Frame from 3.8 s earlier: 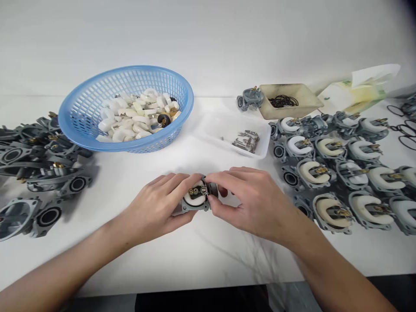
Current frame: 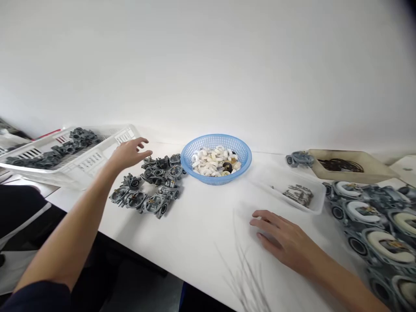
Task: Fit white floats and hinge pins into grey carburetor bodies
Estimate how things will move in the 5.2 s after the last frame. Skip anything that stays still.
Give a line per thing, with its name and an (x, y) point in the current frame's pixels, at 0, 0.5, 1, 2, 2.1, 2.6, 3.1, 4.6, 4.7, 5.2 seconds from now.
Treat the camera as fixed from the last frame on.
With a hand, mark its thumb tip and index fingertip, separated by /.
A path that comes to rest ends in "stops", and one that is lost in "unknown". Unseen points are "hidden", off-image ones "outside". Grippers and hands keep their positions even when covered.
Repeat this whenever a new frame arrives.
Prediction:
grey carburetor body: (149, 164) (147, 164) (143, 135) (255, 224) (257, 222) (253, 221) (254, 220) stops
left hand: (156, 155)/(150, 145) (160, 165)/(153, 161) (155, 144)/(147, 129) (257, 240)/(271, 214) (256, 241)/(267, 204) (248, 237)/(258, 203) (242, 227)/(255, 213) (253, 229)/(255, 199) (251, 226)/(255, 201) (256, 229)/(260, 211)
right hand: (264, 231)/(251, 225) (268, 233)/(254, 228) (268, 241)/(254, 233) (267, 242)/(262, 211) (267, 241)/(262, 212) (270, 204)/(265, 184) (224, 154)/(226, 150) (262, 210)/(257, 201) (263, 216)/(256, 205) (267, 227)/(253, 207)

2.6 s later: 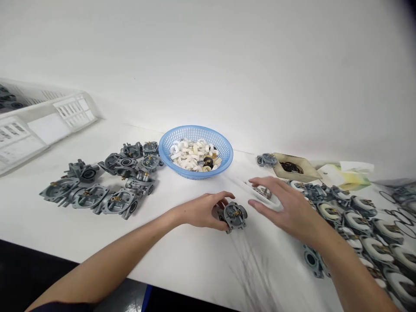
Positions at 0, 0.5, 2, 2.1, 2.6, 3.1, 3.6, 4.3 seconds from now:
white horseshoe float: hidden hidden (239, 206) (242, 206) (238, 212) (237, 211) (237, 213) (235, 214)
left hand: (228, 231)/(238, 199) (223, 222)/(234, 208) (233, 223)/(236, 194) (231, 221)/(236, 197) (236, 223)/(240, 207) (238, 220)/(240, 207) (234, 222)/(239, 208) (235, 224)/(235, 208)
right hand: (252, 201)/(248, 182) (207, 148)/(209, 144) (245, 207)/(241, 198) (246, 212)/(242, 202) (246, 221)/(237, 204) (243, 219)/(236, 198) (248, 221)/(237, 199) (278, 194)/(275, 193)

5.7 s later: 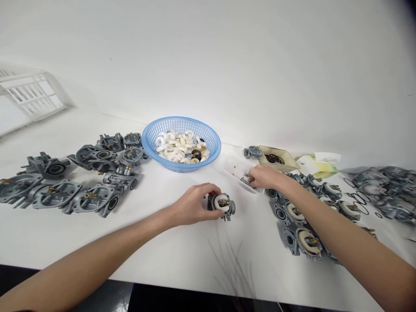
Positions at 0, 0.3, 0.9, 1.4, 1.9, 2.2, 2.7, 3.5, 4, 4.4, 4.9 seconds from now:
small metal hinge pin: hidden hidden hidden hidden (235, 189) (229, 196) (230, 196) (230, 197) (230, 198) (229, 198) hidden
left hand: (223, 214)/(222, 199) (223, 213)/(222, 199) (229, 221)/(234, 208) (226, 219)/(231, 214) (225, 215)/(224, 191) (224, 210)/(225, 196) stops
right hand: (254, 183)/(257, 185) (255, 182)/(259, 184) (236, 224)/(235, 225) (230, 220)/(230, 209) (235, 190)/(234, 188) (232, 196)/(232, 195) (233, 195)/(232, 195) (233, 195)/(231, 194) (232, 196)/(231, 196) (233, 195)/(228, 196) (232, 195)/(227, 194)

